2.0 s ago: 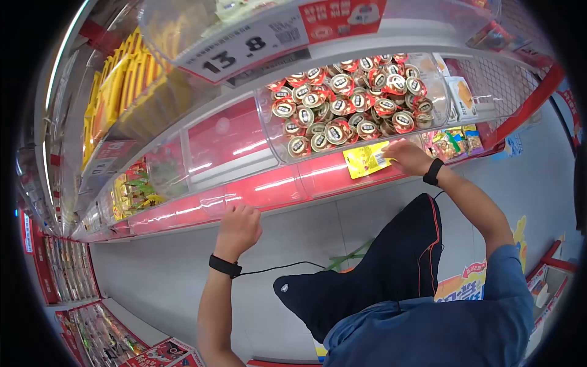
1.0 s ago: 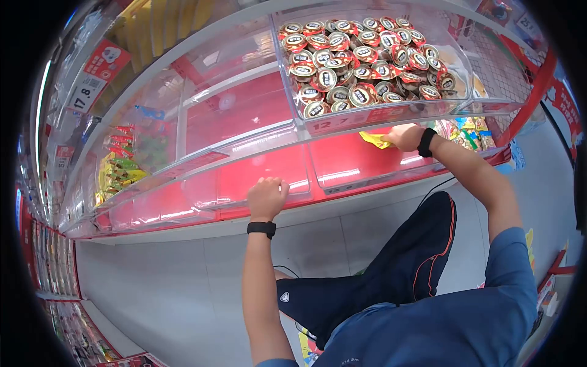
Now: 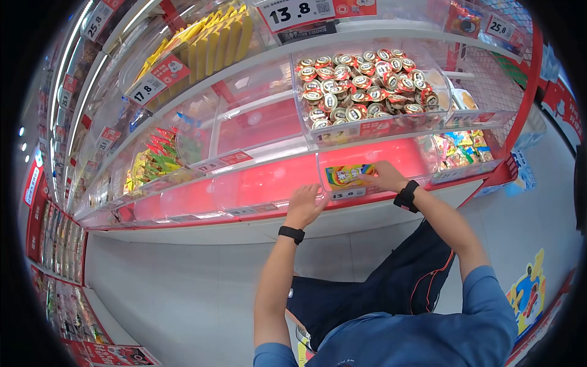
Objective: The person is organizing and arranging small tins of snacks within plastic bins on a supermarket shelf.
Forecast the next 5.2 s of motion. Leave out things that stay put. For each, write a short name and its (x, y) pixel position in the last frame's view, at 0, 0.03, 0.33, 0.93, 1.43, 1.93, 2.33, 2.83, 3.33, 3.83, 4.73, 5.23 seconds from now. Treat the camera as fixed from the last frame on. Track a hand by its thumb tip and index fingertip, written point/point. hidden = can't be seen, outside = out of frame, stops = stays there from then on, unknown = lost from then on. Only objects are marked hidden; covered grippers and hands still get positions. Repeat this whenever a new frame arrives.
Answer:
yellow candy pouch: (350, 174) (348, 176) (349, 169) (369, 161) (361, 150) hidden hidden hidden hidden hidden hidden hidden
left hand: (327, 196)/(316, 190) (331, 200)/(319, 193) (328, 201)/(316, 195) (334, 206)/(319, 200) (325, 201)/(310, 198) (322, 199)/(312, 196) (321, 199)/(311, 195) (320, 199)/(312, 197) (322, 199)/(312, 196) (329, 199)/(313, 195) (356, 110)/(349, 88) (356, 115)/(345, 91)
right hand: (360, 178)/(363, 173) (359, 179)/(364, 174) (361, 179)/(369, 178) (368, 169)/(370, 165) (363, 147)/(362, 147) unknown

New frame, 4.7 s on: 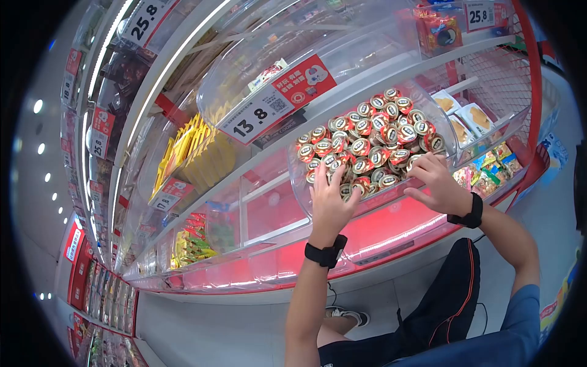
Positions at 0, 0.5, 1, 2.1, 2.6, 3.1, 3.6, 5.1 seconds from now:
handful of small red and gold snack cups: hidden hidden hidden hidden hidden hidden (369, 130) (307, 214)
left hand: (354, 188)/(343, 166) (356, 192)/(341, 167) (344, 187)/(311, 169) (203, 257)/(199, 258) (137, 249)/(136, 251) (173, 259)/(171, 258) (284, 214)/(283, 213) (277, 213)/(275, 205)
right hand: (407, 194)/(412, 180) (400, 185)/(382, 163) (306, 167)/(298, 149) (358, 150)/(349, 139) (395, 173)/(368, 133) (393, 170)/(358, 133) (378, 139)/(358, 135) (324, 184)/(299, 164)

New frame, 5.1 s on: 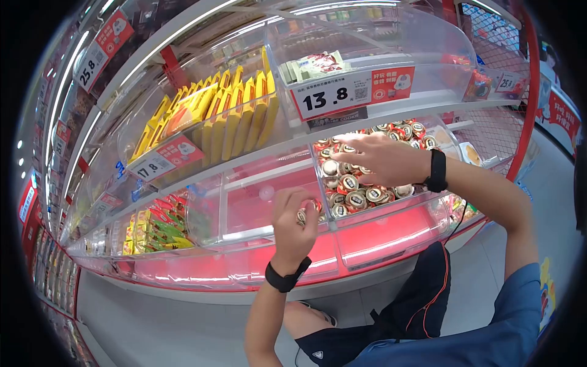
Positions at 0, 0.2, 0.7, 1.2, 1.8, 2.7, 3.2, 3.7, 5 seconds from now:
handful of small red and gold snack cups: hidden hidden (361, 164) (360, 153) (294, 187) (300, 212) hidden hidden hidden
left hand: (310, 206)/(311, 196) (367, 198)/(358, 170) (371, 200)/(346, 168) (358, 189)/(352, 175) (366, 187)/(364, 171) (361, 184)/(358, 172) (365, 195)/(354, 169) (363, 192)/(354, 172) (358, 189)/(357, 172)
right hand: (360, 183)/(338, 158) (383, 200)/(343, 173) (374, 185)/(353, 169) (370, 157)/(355, 159) (309, 197)/(299, 199) (321, 192)/(300, 176) (395, 198)/(362, 173) (395, 196)/(368, 174) (397, 198)/(363, 174)

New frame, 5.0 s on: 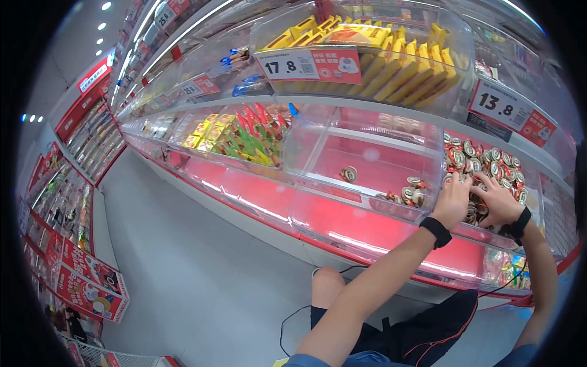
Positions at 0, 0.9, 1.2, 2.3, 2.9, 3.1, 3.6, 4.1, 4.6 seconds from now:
handful of small red and gold snack cups: (456, 183) (465, 177) (480, 186) (409, 190) (409, 190) hidden hidden hidden hidden
handful of small red and gold snack cups: (481, 193) (484, 196) (484, 196) (484, 195) (465, 179) (404, 160) (404, 187) (404, 187) hidden
left hand: (459, 200)/(466, 184) (472, 193)/(478, 174) (480, 209)/(491, 194) (416, 193)/(413, 167) (359, 177)/(360, 176) (361, 192)/(362, 194) (379, 188)/(379, 189) (366, 193)/(352, 191) (380, 196)/(362, 193)
right hand: (482, 228)/(469, 189) (479, 228)/(473, 192) (479, 228)/(473, 193) (478, 212)/(476, 193) (463, 204)/(461, 195) (406, 184)/(403, 170) (428, 197)/(421, 177) (477, 186)/(477, 145) (467, 185)/(469, 151)

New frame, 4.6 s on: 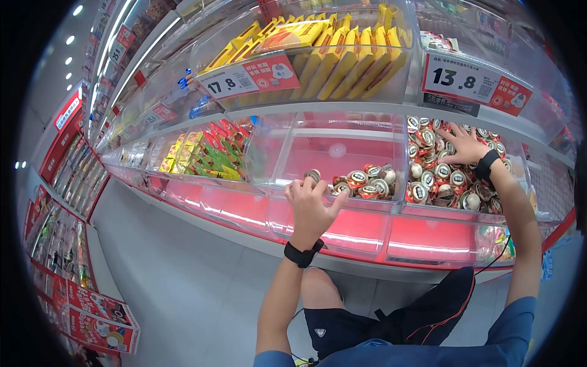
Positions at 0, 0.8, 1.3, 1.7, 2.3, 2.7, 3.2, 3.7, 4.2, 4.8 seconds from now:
handful of small red and gold snack cups: hidden (461, 151) (465, 155) (466, 155) (468, 153) (470, 147) (453, 154) (438, 166) (432, 170) (356, 150)
left hand: (346, 194)/(328, 193) (340, 189)/(327, 178) (382, 202)/(382, 197) (375, 203)/(374, 199) (369, 205)/(368, 200) (360, 201)/(357, 197) (359, 195)/(356, 192) (347, 186)/(345, 185) (342, 190)/(341, 189) (332, 178)/(330, 178)
right hand: (442, 165)/(439, 130) (458, 170)/(454, 132) (465, 175)/(457, 145) (466, 174)/(457, 145) (468, 172)/(456, 143) (473, 157)/(465, 140) (455, 172)/(450, 163) (440, 177)/(425, 172) (433, 181)/(420, 171) (366, 169)/(359, 161)

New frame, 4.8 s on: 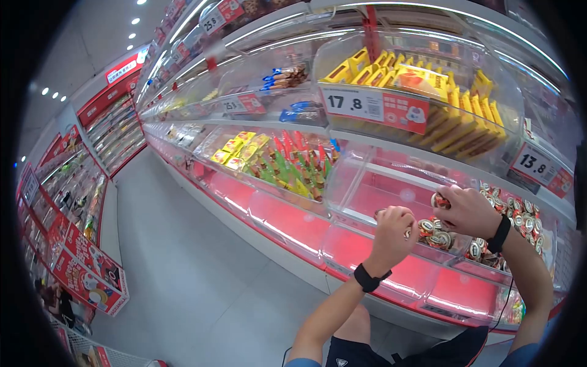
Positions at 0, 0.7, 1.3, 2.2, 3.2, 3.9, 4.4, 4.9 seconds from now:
handful of small red and gold snack cups: (442, 203) (442, 224) (442, 224) hidden hidden hidden hidden hidden
handful of small red and gold snack cups: hidden hidden hidden (515, 220) (482, 211) (439, 219) stops
left hand: (414, 223)/(413, 223) (452, 237)/(452, 233) (490, 261)/(487, 234) (488, 269)/(489, 228) (491, 263)/(494, 243) (491, 257)/(492, 237) (490, 270)/(497, 234) (488, 265)/(495, 236)
right hand: (446, 221)/(443, 213) (460, 250)/(458, 210) (506, 252)/(508, 211) (519, 234)/(517, 205) (481, 230)/(477, 207) (463, 237)/(454, 207) (516, 280)/(525, 239) (515, 274)/(525, 240)

